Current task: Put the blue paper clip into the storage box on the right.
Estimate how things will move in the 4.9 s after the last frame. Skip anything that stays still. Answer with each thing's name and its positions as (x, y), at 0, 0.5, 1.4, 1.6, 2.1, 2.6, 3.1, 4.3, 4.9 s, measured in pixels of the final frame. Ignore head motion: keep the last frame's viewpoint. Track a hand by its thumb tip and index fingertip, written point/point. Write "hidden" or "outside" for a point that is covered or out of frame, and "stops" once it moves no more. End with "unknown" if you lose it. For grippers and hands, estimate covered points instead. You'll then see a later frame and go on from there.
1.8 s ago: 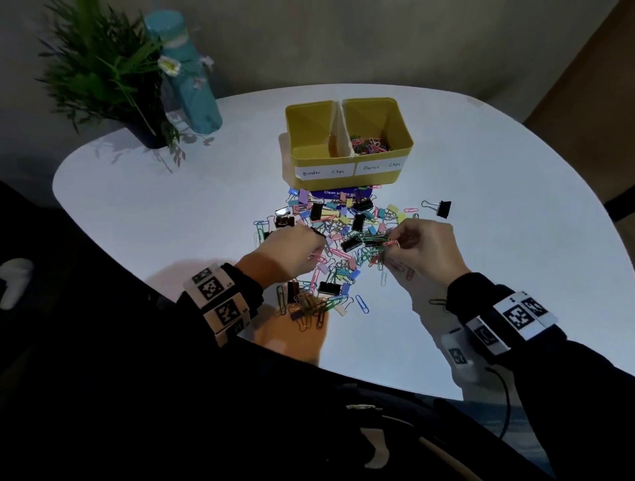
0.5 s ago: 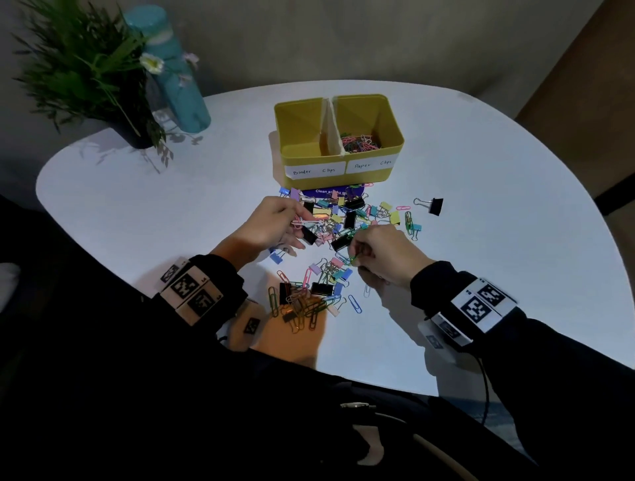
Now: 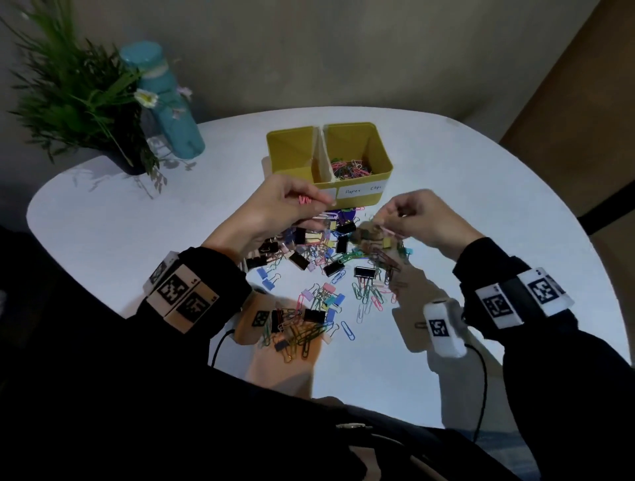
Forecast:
black binder clip: (364, 273) (364, 273) (364, 273) (367, 270) (376, 262) (395, 270) (406, 270) stops
left hand: (324, 208)/(332, 205) (357, 122)/(364, 110) (322, 265)/(318, 250) (320, 260)/(314, 263) (344, 285)/(332, 272) (329, 270)/(325, 277) (334, 262)/(365, 261) (330, 288)/(333, 273) (352, 290)/(344, 283)
right hand: (378, 220)/(383, 226) (379, 134)/(378, 135) (358, 301)/(397, 286) (354, 290)/(369, 279) (387, 258)/(394, 262) (403, 286)/(402, 284) (379, 289)/(356, 276) (365, 272)/(352, 272) (365, 294)/(369, 283)

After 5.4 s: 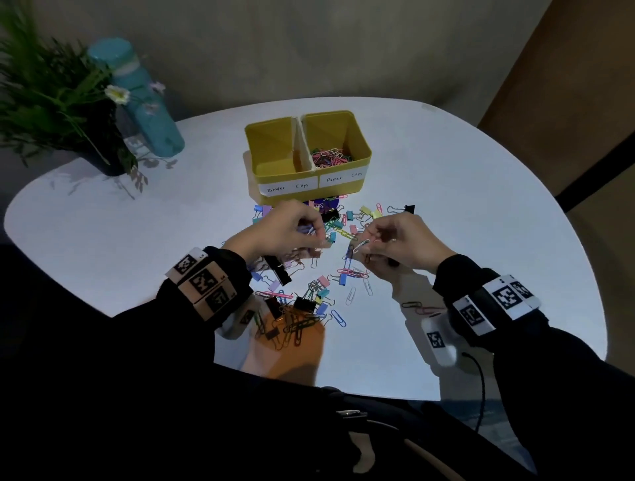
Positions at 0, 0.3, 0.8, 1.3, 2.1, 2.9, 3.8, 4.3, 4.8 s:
white paper clip: (361, 245) (372, 191) (343, 114) hidden hidden hidden hidden hidden hidden
left hand: (330, 246)/(321, 244) (330, 177)/(328, 177) (319, 126)/(336, 115) (319, 197)/(326, 199) (295, 260)/(293, 243) (295, 249)/(300, 243) (320, 282)/(312, 277) (325, 283)/(334, 293) (341, 303)/(340, 307)
right hand: (363, 250)/(369, 248) (371, 190)/(372, 187) (344, 112)/(350, 114) (360, 171)/(355, 173) (358, 249)/(347, 239) (348, 259)/(349, 256) (350, 281)/(353, 275) (367, 251)/(365, 244) (426, 296)/(419, 296)

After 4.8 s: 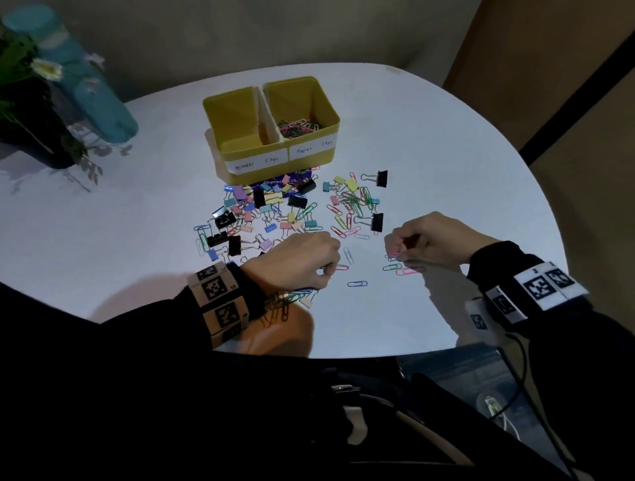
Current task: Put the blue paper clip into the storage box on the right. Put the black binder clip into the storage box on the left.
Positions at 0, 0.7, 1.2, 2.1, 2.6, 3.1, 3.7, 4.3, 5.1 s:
bunch of green and blue paper clips: hidden (362, 198) (368, 195) (363, 174) (334, 76) hidden hidden hidden hidden
left hand: (324, 274)/(323, 277) (339, 234)/(342, 208) (347, 233)/(340, 220) (312, 146)/(312, 150) (306, 89)/(310, 95) (308, 141)/(324, 144) (318, 208)/(327, 194) (312, 192)/(322, 194) (329, 228)/(323, 195)
right hand: (405, 256)/(399, 257) (356, 256)/(361, 253) (374, 185)/(381, 194) (361, 175)/(365, 181) (333, 71)/(332, 86) (336, 71)/(329, 80) (363, 203)/(347, 184) (361, 214)/(340, 192) (351, 204)/(331, 189)

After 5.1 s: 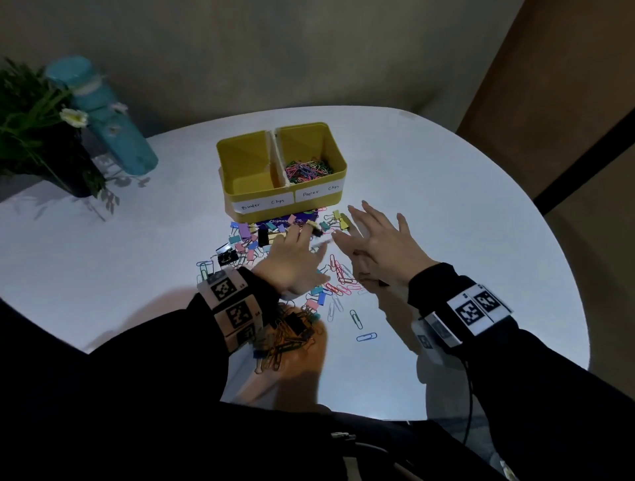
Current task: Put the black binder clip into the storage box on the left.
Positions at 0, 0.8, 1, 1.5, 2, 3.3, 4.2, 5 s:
black binder clip: (380, 276) (380, 276) (380, 276) (379, 246) (377, 242) (377, 242) (377, 242) hidden
bunch of pink paper clips: (341, 276) (341, 276) (341, 276) (341, 276) (335, 278) (368, 158) (366, 150) hidden
teal binder clip: hidden hidden hidden hidden hidden (323, 211) (345, 269) (345, 269)
left hand: (331, 273)/(327, 237) (303, 256)/(299, 229) (313, 265)/(314, 245) (335, 277)/(337, 258) (330, 293)/(323, 270) (331, 197)/(332, 185) (302, 149)/(308, 146) (305, 138)/(306, 141)
right hand: (354, 251)/(335, 234) (354, 258)/(329, 243) (369, 259)/(344, 247) (382, 258)/(394, 251) (334, 286)/(338, 266) (370, 169)/(370, 164) (368, 158)/(370, 153) (329, 160)/(330, 137)

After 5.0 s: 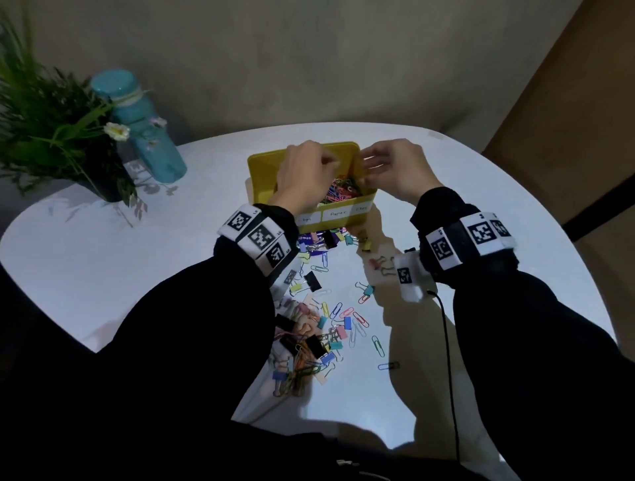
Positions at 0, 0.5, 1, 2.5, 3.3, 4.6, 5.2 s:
black binder clip: hidden hidden hidden hidden (404, 273) (391, 267) (390, 257)
left hand: (338, 160)/(338, 162) (329, 271)/(321, 280) (339, 307)/(337, 285) (316, 275)/(329, 243) (357, 302)/(349, 275) (360, 284)/(357, 273) (378, 259)/(373, 254)
right hand: (360, 182)/(362, 159) (350, 247)/(340, 239) (356, 255)/(343, 251) (379, 287)/(350, 268) (424, 283)/(403, 269) (425, 290)/(400, 281) (426, 285)/(410, 278)

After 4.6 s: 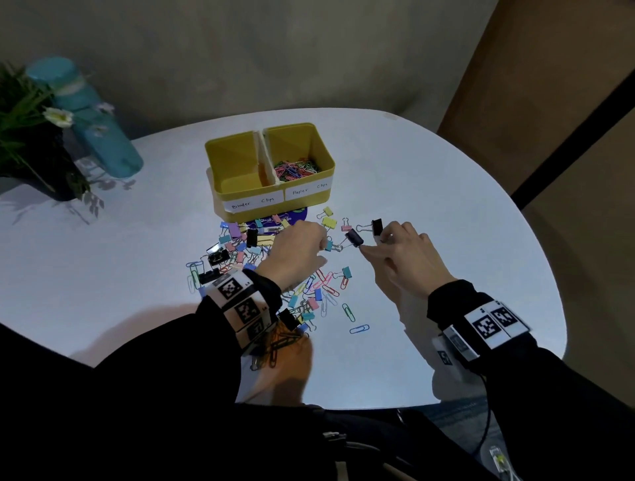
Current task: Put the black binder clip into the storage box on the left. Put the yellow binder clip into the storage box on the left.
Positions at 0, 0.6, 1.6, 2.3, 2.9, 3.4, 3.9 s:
small blue binder clip: (319, 295) (319, 295) (319, 295) (319, 295) (319, 295) (319, 295) (318, 280)
left hand: (326, 257)/(323, 246) (342, 231)/(337, 228) (326, 239)/(354, 214) (298, 268)/(302, 255) (259, 277)/(265, 260) (302, 301)/(298, 260) (313, 286)/(304, 265)
right hand: (387, 256)/(364, 251) (387, 251)/(374, 247) (374, 256)/(369, 257) (338, 280)/(352, 270) (340, 289)/(351, 279) (338, 307)/(348, 276) (321, 288)/(314, 257)

